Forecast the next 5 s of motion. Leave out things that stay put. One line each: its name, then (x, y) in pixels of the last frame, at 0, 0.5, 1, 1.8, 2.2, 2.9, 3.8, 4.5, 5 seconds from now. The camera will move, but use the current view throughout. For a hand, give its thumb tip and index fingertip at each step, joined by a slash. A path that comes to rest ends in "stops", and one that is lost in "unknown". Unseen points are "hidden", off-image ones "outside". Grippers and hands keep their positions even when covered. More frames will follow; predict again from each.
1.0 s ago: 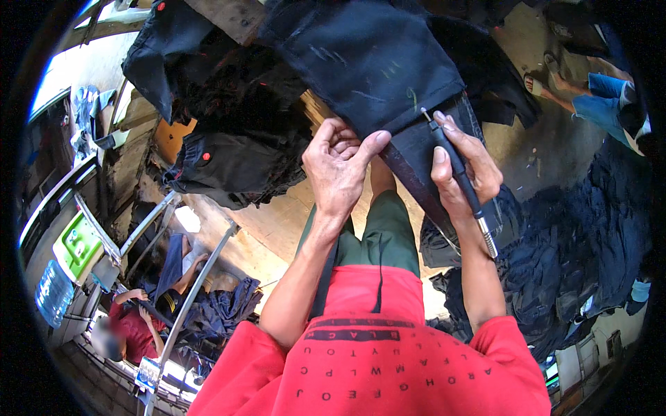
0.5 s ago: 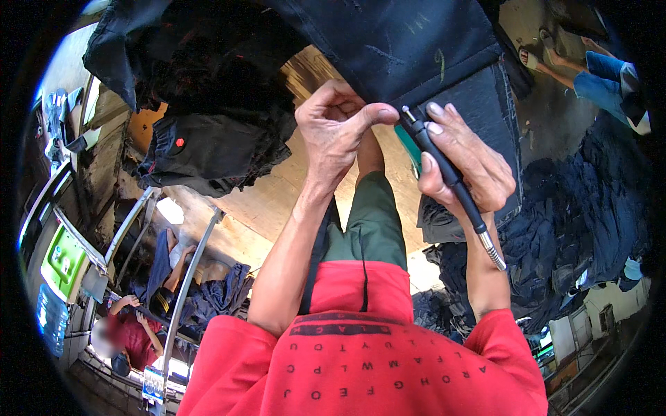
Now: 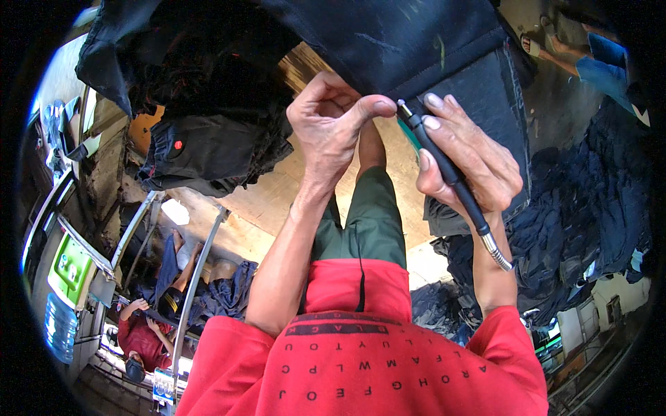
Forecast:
black pen-shaped rotary grinder: (451, 177) (459, 172) (467, 168) (478, 173) (483, 158) (489, 149) (499, 146) (505, 140) (519, 153)
dark jeans with chalk marks: (401, 40) (409, 41) (411, 38) (411, 47) (405, 33) (399, 28) (400, 19) (396, 17) outside
left hand: (390, 101)/(365, 91) (387, 100)/(365, 87) (386, 103)/(365, 90) (378, 100)/(359, 91) (374, 96)/(354, 84) (369, 98)/(356, 83) (373, 103)/(356, 78) (372, 102)/(357, 77) (369, 98)/(354, 86)
right hand: (427, 141)/(430, 119) (439, 140)/(442, 110) (450, 133)/(455, 104) (452, 141)/(457, 113) (456, 124)/(464, 97) (469, 119)/(479, 88) (480, 110)/(488, 87) (489, 105)/(501, 79) (521, 103)/(525, 82)

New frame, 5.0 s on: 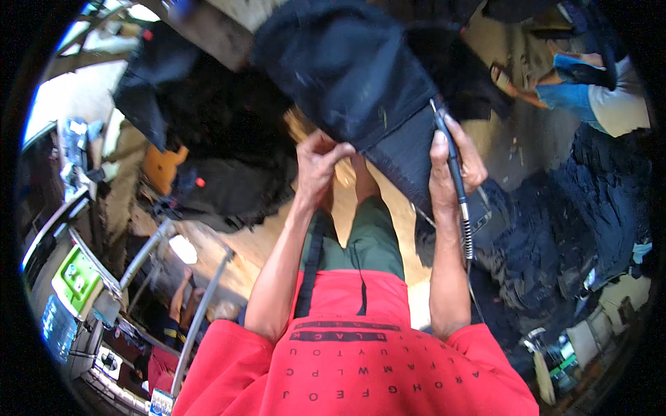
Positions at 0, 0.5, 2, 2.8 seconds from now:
black pen-shaped rotary grinder: (455, 172) (439, 114) (467, 286) (453, 256)
dark jeans with chalk marks: (341, 75) (370, 62) (144, 224) (294, 263)
left hand: (350, 148)/(340, 140) (322, 27)/outside (152, 171)/(152, 159) (388, 265)/(397, 264)
right hand: (449, 135)/(456, 119) (409, 83)/(436, 74) (463, 260)/(476, 254) (459, 234)/(472, 241)

